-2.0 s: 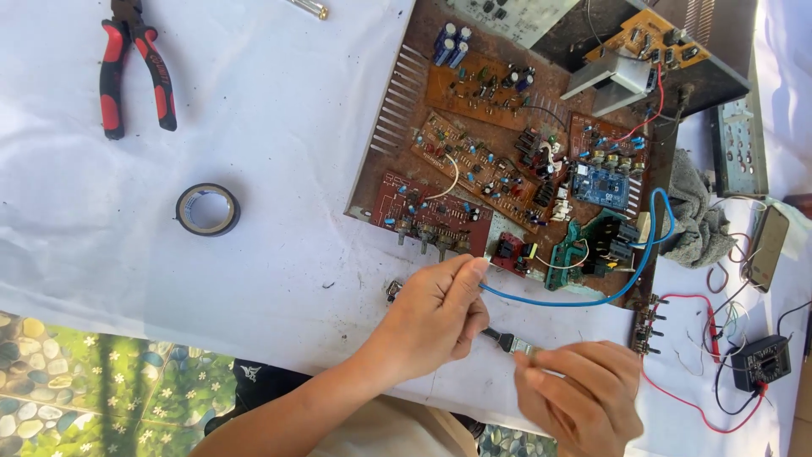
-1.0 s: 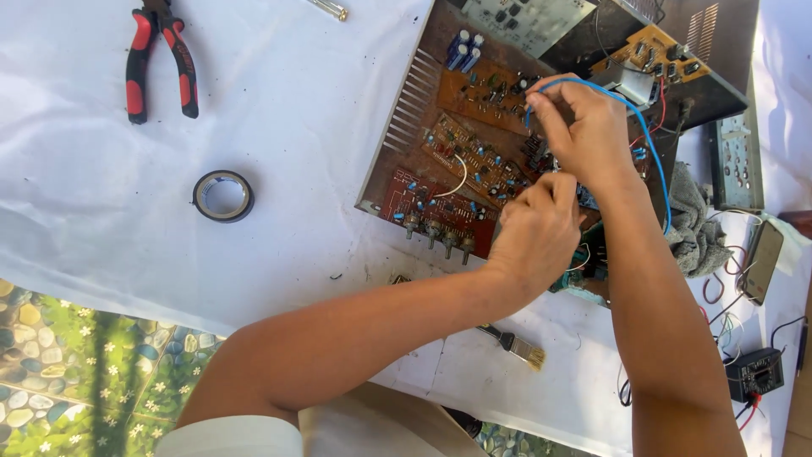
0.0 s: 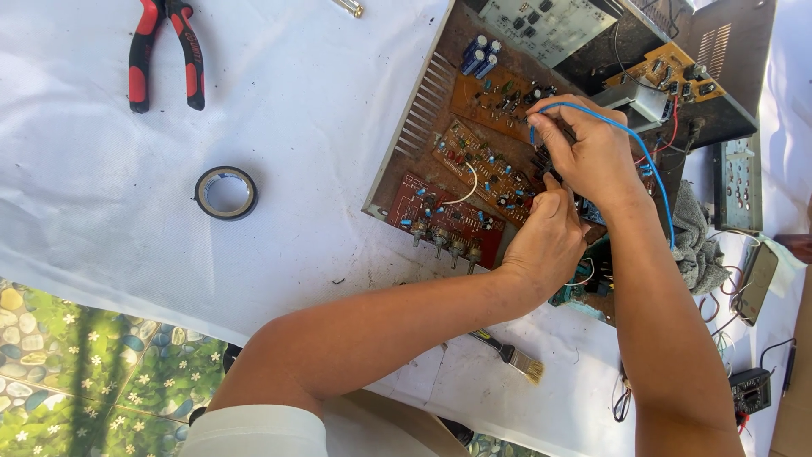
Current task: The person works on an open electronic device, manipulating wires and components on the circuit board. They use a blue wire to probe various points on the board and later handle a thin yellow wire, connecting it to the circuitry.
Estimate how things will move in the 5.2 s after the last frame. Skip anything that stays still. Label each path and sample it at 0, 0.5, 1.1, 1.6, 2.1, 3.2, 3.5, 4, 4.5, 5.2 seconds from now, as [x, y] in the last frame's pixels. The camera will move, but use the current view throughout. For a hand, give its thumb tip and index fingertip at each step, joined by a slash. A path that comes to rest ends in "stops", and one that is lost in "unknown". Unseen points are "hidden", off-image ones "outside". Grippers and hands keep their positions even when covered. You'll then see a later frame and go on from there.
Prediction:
blue wire: [631, 132] [619, 126] [621, 132] [621, 129] [615, 126] [634, 113] [625, 124] [620, 123] [616, 123] [609, 129]
left hand: [585, 226]/[563, 196] [588, 225]/[558, 209] [581, 226]/[551, 208] [576, 228]/[560, 190] [564, 227]/[542, 215] [558, 229]/[553, 195] [556, 225]/[551, 199] [553, 225]/[551, 198] [551, 220]/[554, 189] [553, 227]/[540, 243]
right hand: [535, 112]/[536, 125] [524, 120]/[530, 129] [531, 140]/[529, 136] [532, 142]/[538, 141] [529, 139]/[553, 151] [551, 123]/[554, 124] [537, 128]/[537, 124] [535, 128]/[545, 128] [534, 130]/[540, 132] [525, 144]/[532, 144]

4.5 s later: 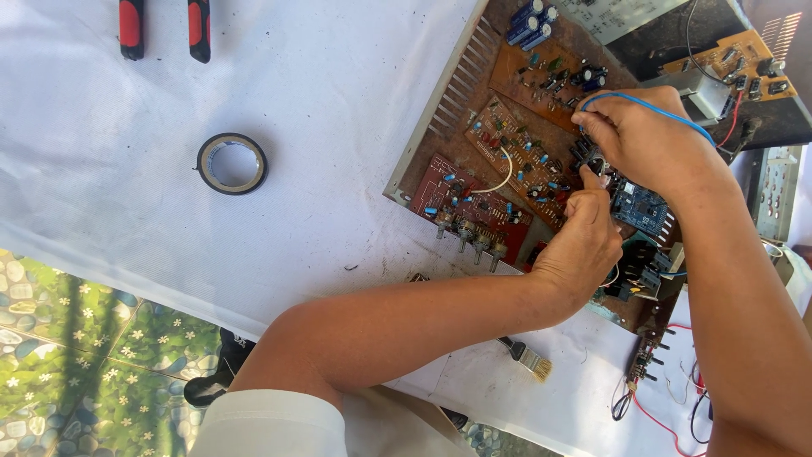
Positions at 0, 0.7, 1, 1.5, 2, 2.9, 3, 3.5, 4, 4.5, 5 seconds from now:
blue wire: [679, 119] [672, 127] [667, 119] [670, 123] [667, 126] [662, 129] [661, 128] [663, 129] [673, 134] [675, 131] [691, 117]
left hand: [590, 221]/[596, 187] [589, 228]/[571, 243] [582, 226]/[573, 243] [586, 229]/[573, 245] [577, 227]/[573, 242] [578, 227]/[572, 244] [577, 229]/[572, 243] [579, 228]/[572, 245] [577, 226]/[573, 241] [574, 222]/[569, 237] [579, 223]/[571, 234]
right hand: [583, 119]/[587, 121] [572, 134]/[577, 133] [565, 133]/[589, 148] [569, 134]/[590, 155] [566, 136]/[592, 153] [567, 138]/[584, 148] [566, 138]/[580, 144] [567, 140]/[571, 133] [572, 145]/[575, 144] [570, 135]/[583, 146] [577, 139]/[582, 144]

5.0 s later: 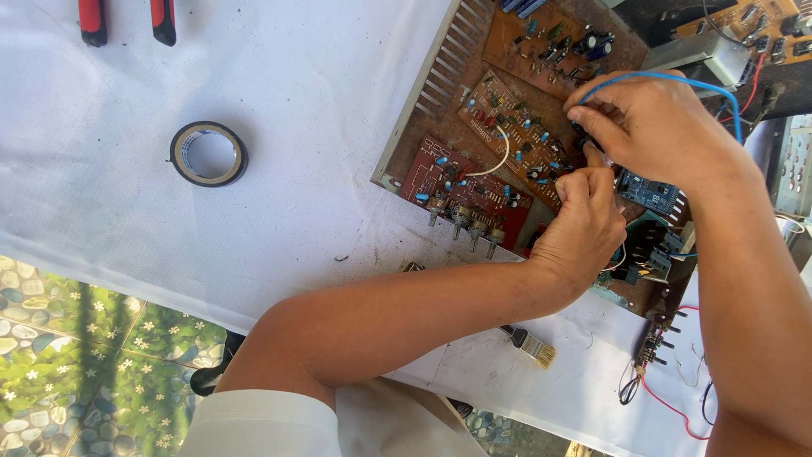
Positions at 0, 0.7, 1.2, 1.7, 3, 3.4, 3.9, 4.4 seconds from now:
blue wire: [704, 85] [681, 99] [674, 101] [673, 109] [687, 111] [686, 119] [701, 127] [714, 129]
left hand: [580, 206]/[572, 217] [572, 202]/[571, 218] [571, 201]/[571, 216] [577, 202]/[569, 218] [580, 204]/[571, 207] [581, 206]/[574, 212] [640, 272]/[632, 276] outside
right hand: [578, 115]/[583, 120] [572, 113]/[585, 115] [567, 113]/[580, 111] [565, 115]/[572, 111] [579, 129]/[583, 128] [578, 133]/[580, 117] [599, 127]/[595, 114] [569, 154]/[572, 133]

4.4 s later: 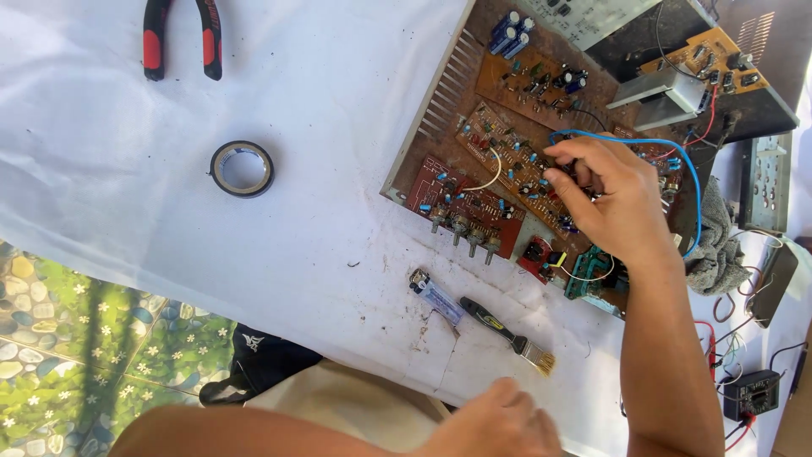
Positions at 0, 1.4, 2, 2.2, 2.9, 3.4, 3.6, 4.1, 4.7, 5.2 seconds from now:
left hand: [570, 455]/[516, 456] [285, 333]/[287, 333] [291, 331]/[290, 328] [293, 332]/[291, 327] [297, 328]/[292, 320] [299, 326]/[293, 317] [300, 327]/[294, 317] [299, 328]/[292, 316] [299, 327]/[290, 313] [271, 332]/[267, 338]
right hand: [549, 171]/[550, 154] [575, 175]/[580, 168] [600, 194]/[604, 189] [582, 194]/[588, 195] [603, 155]/[607, 154] [575, 137]/[574, 108] [579, 150]/[599, 98] [589, 164]/[595, 142] [554, 171]/[555, 167] [561, 170]/[565, 157]

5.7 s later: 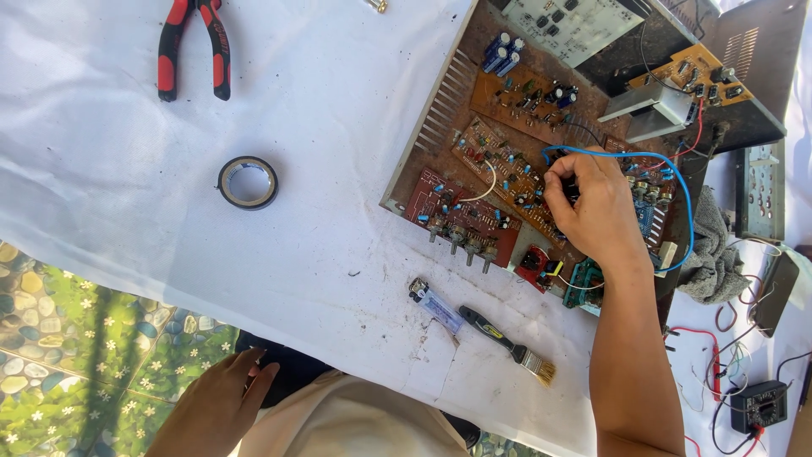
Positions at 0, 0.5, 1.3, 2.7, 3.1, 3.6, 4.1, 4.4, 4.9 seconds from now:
left hand: [272, 371]/[265, 365] [269, 412]/[273, 417] [484, 118]/[455, 140] [531, 125]/[525, 128] [520, 118]/[530, 118] [530, 121]/[539, 120] [551, 109]/[533, 131] [550, 108]/[532, 128] [542, 109]/[523, 125]
right hand: [551, 180]/[555, 176] [550, 178]/[550, 183] [591, 134]/[598, 133] [581, 228]/[604, 200] [562, 232]/[570, 210] [561, 225]/[560, 204] [564, 226]/[567, 203] [548, 217]/[559, 188] [543, 215]/[545, 190]

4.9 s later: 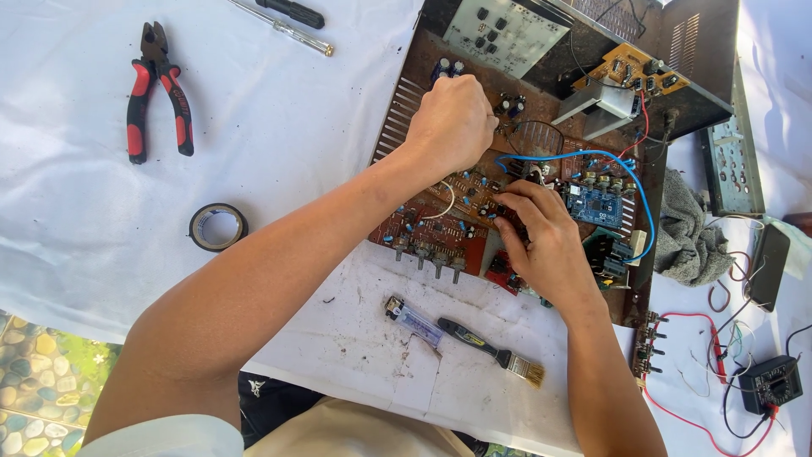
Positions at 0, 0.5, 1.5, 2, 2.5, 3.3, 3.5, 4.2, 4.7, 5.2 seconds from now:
thin dark wire: [549, 124] [549, 124] [517, 122] [503, 121] [491, 130] [462, 137] [461, 136] [447, 144] [446, 147] [439, 142]
left hand: [486, 121]/[466, 139] [488, 117]/[466, 139] [501, 128]/[499, 136] [506, 135]/[497, 148] [485, 134]/[475, 146] [392, 83]/[378, 81] [375, 115]/[357, 106] [372, 178]/[361, 182] [373, 178]/[366, 161] [373, 179]/[364, 147]
right hand: [499, 220]/[497, 196] [502, 220]/[498, 198] [534, 151]/[534, 128] [501, 126]/[494, 119] [485, 138]/[482, 131] [476, 140]/[480, 136] [473, 135]/[476, 133] [468, 143]/[469, 147] [469, 155]/[469, 157] [454, 143]/[450, 144]

